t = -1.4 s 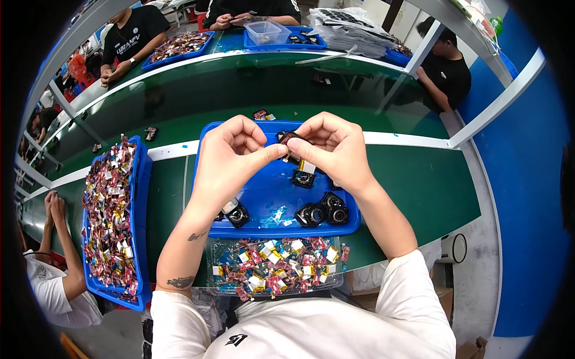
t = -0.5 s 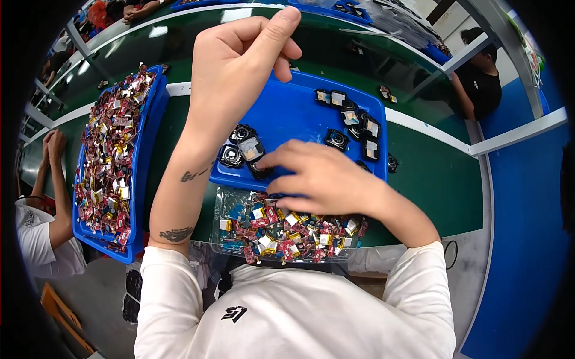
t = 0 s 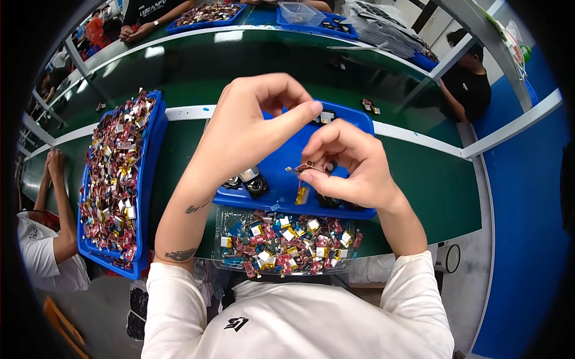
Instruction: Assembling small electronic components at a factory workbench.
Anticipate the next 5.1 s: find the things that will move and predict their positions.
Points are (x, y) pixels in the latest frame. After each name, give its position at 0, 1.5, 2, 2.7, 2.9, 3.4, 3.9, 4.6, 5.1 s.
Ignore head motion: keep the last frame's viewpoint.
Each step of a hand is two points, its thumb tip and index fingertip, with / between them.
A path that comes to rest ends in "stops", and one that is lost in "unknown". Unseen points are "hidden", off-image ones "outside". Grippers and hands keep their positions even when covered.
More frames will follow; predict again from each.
red circuit board with battery: (308, 168) (308, 134) (292, 127) (294, 123) (294, 123) (297, 124) (294, 121) (291, 128) (287, 124)
black plastic watch casing: (327, 158) (327, 158) (327, 158) (327, 158) (327, 157) (332, 141) (337, 120) (326, 127) (323, 126)
left hand: (314, 107)/(304, 111) (321, 142)/(319, 127) (317, 132)/(314, 132) (319, 130)/(316, 133) (321, 130)/(316, 132) (323, 131)/(317, 133) (318, 125)/(314, 125) (312, 128)/(308, 131) (309, 123)/(304, 129)
right hand: (306, 177)/(309, 160) (339, 139)/(339, 128) (347, 130)/(344, 120) (339, 124)/(341, 121) (331, 158)/(326, 136) (330, 144)/(326, 137) (327, 124)/(314, 108) (318, 134)/(306, 116) (321, 128)/(305, 111)

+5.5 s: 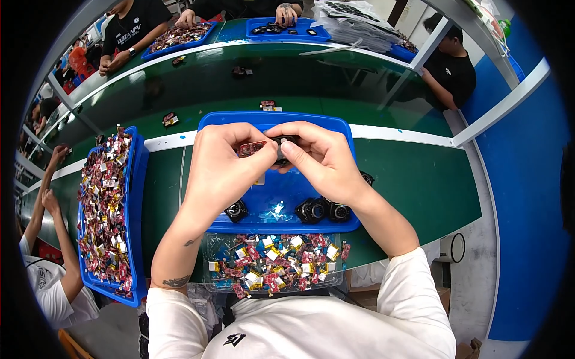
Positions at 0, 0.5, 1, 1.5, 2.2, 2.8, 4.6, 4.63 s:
red circuit board with battery: (252, 148) (266, 139) (279, 135) (290, 130) (292, 131) (353, 111) (327, 101) (327, 101)
black plastic watch casing: (285, 147) (295, 135) (299, 134) (305, 132) (293, 130) (352, 110) (327, 101) (327, 101)
left hand: (270, 147)/(269, 151) (275, 139)/(270, 136) (279, 142)/(272, 143) (285, 143)/(282, 151) (286, 144)/(276, 155) (261, 125)/(256, 136) (262, 155)/(258, 143) (261, 154)/(256, 145)
right hand: (284, 146)/(268, 132) (300, 130)/(284, 115) (295, 132)/(281, 115) (301, 130)/(293, 112) (299, 135)/(294, 119) (353, 102)/(352, 102) (292, 152)/(292, 147) (292, 153)/(292, 148)

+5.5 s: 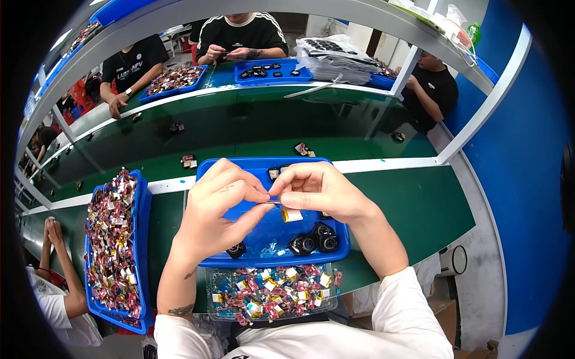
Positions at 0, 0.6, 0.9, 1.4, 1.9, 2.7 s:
red circuit board with battery: (277, 203) (258, 195) (247, 196) (250, 199) (246, 198) (196, 178)
left hand: (265, 205)/(259, 201) (265, 200)/(264, 188) (265, 200)/(263, 196) (266, 203)/(266, 199) (265, 199)/(262, 199) (222, 177)/(223, 178)
right hand: (283, 202)/(275, 195) (283, 194)/(282, 187) (284, 200)/(283, 187) (289, 189)/(284, 192) (287, 189)/(283, 190) (267, 214)/(241, 210)

